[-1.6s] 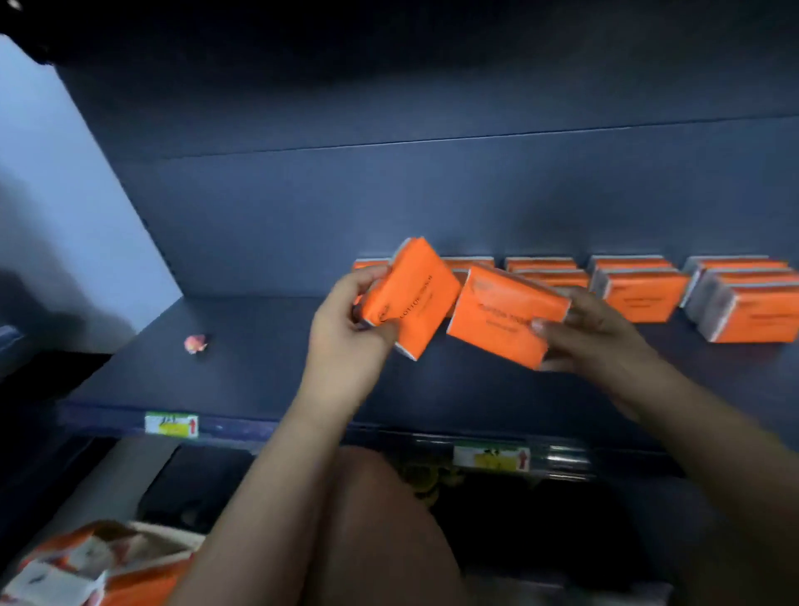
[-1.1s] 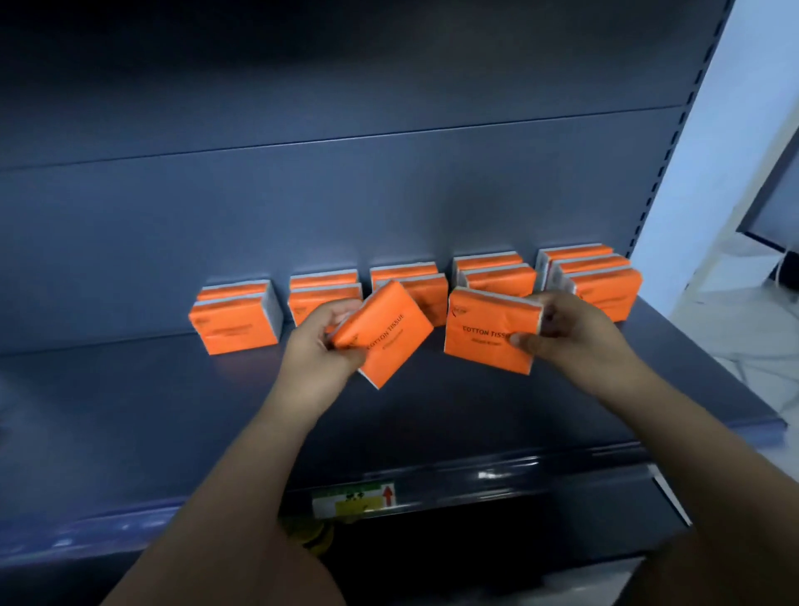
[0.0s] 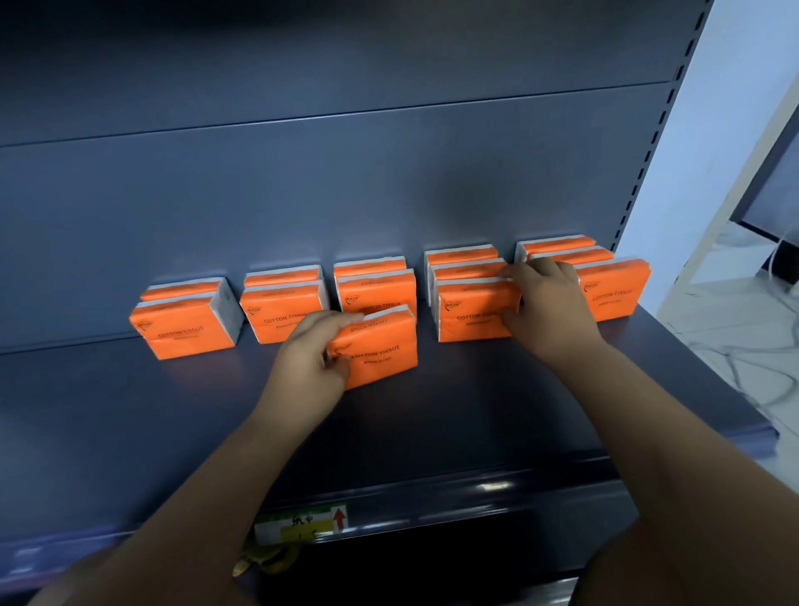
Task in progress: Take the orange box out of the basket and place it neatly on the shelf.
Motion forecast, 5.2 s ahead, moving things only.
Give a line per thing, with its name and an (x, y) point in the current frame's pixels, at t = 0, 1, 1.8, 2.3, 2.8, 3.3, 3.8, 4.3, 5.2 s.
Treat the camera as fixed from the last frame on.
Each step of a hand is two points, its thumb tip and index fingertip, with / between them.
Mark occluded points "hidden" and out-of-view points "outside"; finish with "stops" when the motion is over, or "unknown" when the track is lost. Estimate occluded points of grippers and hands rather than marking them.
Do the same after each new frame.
orange tissue pack: (373, 347) (394, 317) stops
orange tissue pack: hidden hidden hidden hidden hidden outside outside outside (189, 360)
orange tissue pack: hidden hidden hidden hidden outside outside outside outside (275, 324)
left hand: (335, 364)/(362, 319) (372, 320)/(376, 289) (364, 327)/(320, 282) outside outside outside outside outside (182, 347)/(178, 337)
right hand: (514, 315)/(505, 276) (575, 296)/(583, 287) (421, 317)/(435, 287) outside outside outside outside outside (290, 317)/(296, 304)

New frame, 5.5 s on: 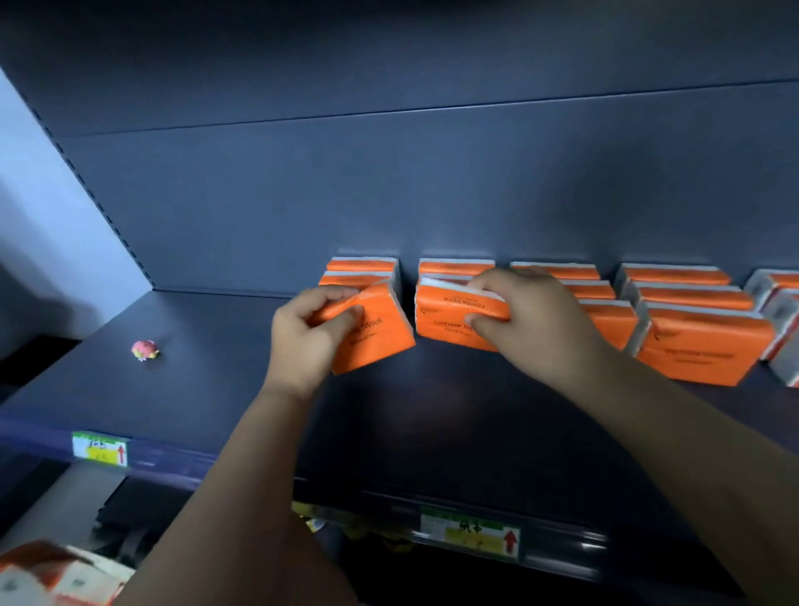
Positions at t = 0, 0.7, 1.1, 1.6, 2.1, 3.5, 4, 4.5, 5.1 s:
orange tissue pack: (367, 327) (358, 321) (355, 318) (353, 316) (345, 302) stops
orange tissue pack: hidden hidden hidden hidden hidden outside outside (2, 569) (327, 353)
orange tissue pack: hidden hidden hidden hidden hidden outside outside (78, 468) (446, 376)
left hand: (356, 313)/(355, 297) (332, 329)/(343, 295) (311, 325)/(330, 288) (313, 322)/(323, 286) (207, 371)/(161, 327) outside outside outside (303, 369)/(309, 355)
right hand: (469, 317)/(470, 289) (470, 318)/(474, 289) (465, 332)/(463, 297) (461, 325)/(462, 290) (254, 370)/(291, 284) outside outside (84, 489)/(61, 455) (466, 367)/(459, 349)

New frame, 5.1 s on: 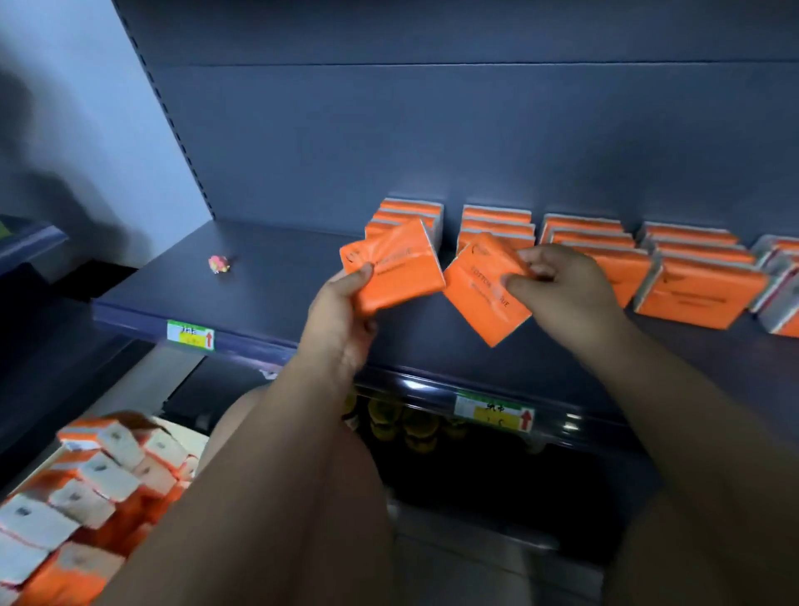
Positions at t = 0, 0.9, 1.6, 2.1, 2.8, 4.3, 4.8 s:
orange tissue pack: (491, 289) (495, 277) (489, 274) (481, 273) stops
orange tissue pack: hidden hidden hidden hidden hidden (116, 580) (111, 421)
orange tissue pack: hidden hidden hidden hidden hidden (153, 499) (200, 342)
left hand: (376, 273)/(382, 262) (374, 257)/(377, 231) (375, 258)/(380, 234) (403, 239)/(378, 212) (39, 581)/outside (106, 573)/(84, 568) (85, 417)/(91, 418)
right hand: (510, 281)/(505, 265) (503, 280)/(496, 250) (507, 269)/(508, 246) (441, 268)/(462, 220) (64, 511)/(113, 414) (157, 493)/(168, 480) (225, 338)/(228, 335)

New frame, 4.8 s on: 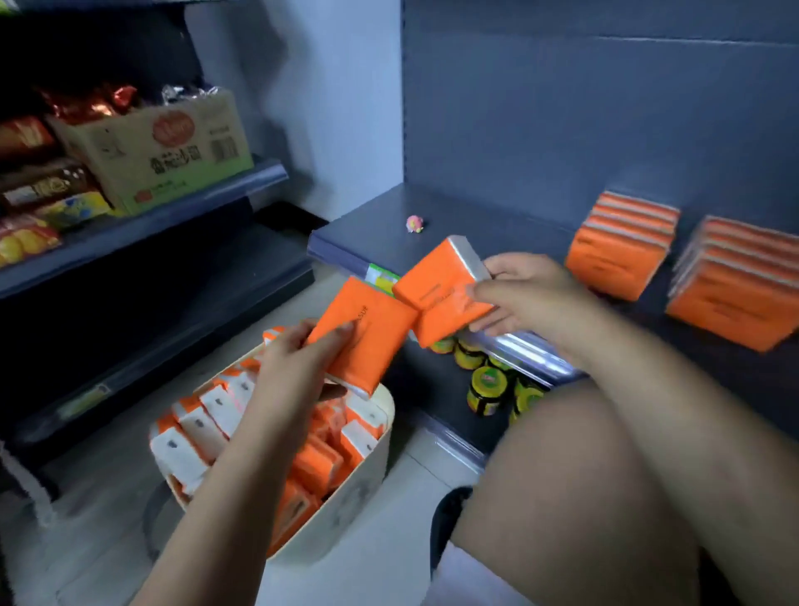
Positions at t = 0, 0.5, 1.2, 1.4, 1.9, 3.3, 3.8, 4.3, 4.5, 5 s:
orange tissue pack: (362, 335) outside outside outside outside outside outside outside outside outside
orange tissue pack: (443, 290) outside outside outside outside outside outside outside stops
left hand: (348, 326)/(347, 327) outside outside outside outside outside outside outside outside (752, 357)/(697, 289)
right hand: (469, 293)/(465, 291) outside outside outside outside outside outside outside outside outside

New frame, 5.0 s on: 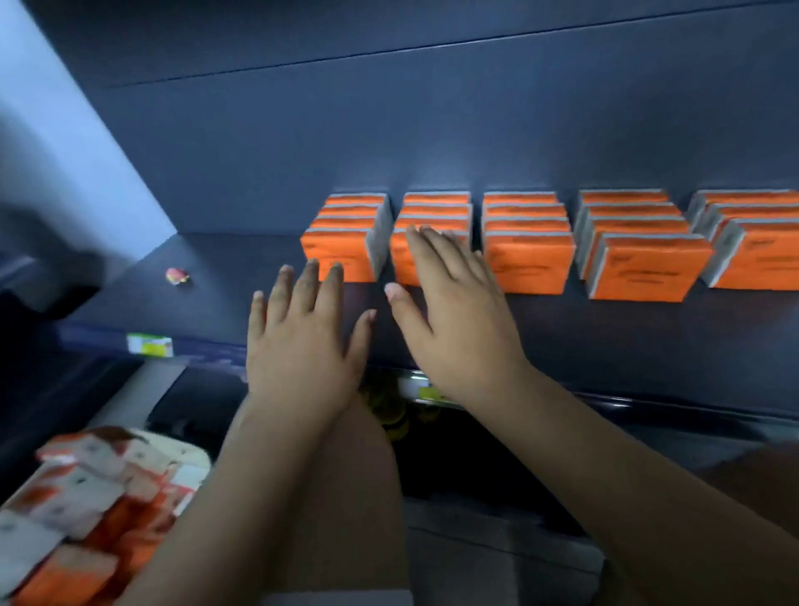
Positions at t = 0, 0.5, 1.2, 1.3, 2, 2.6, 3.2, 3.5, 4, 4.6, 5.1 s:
orange tissue pack: hidden outside outside outside outside outside (456, 253) (538, 263) (646, 268) outside outside
orange tissue pack: hidden hidden outside outside outside outside (517, 204) (586, 256) (646, 255) outside outside
left hand: (365, 313)/(328, 271) outside outside outside outside outside (428, 257)/(425, 235) (500, 274)/(498, 243) (602, 291)/(619, 220) (768, 218)/(783, 169) outside
right hand: (396, 283)/(416, 231) outside/(13, 457) outside outside outside (32, 360)/(38, 344) (562, 207)/(554, 213) (634, 249)/(636, 220) (687, 277)/(660, 275) outside outside

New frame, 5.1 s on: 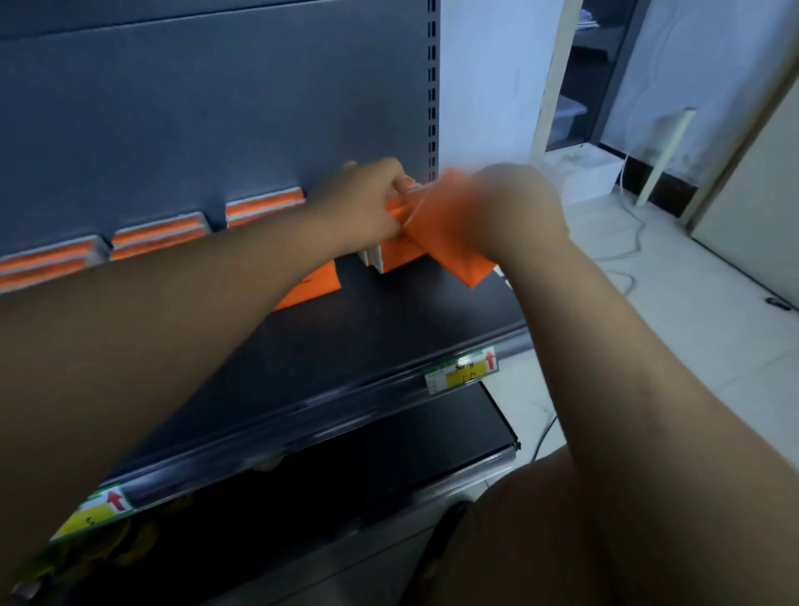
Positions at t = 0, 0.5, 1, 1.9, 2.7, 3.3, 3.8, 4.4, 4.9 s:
orange tissue pack: (452, 227) (428, 254) (414, 256) hidden hidden hidden hidden hidden hidden
left hand: (406, 221)/(408, 194) (381, 225)/(377, 209) (381, 251)/(368, 227) (334, 221)/(285, 187) unknown
right hand: (461, 202)/(465, 203) (452, 235)/(431, 215) (440, 238)/(437, 196) (363, 223)/(375, 186) outside outside outside outside outside

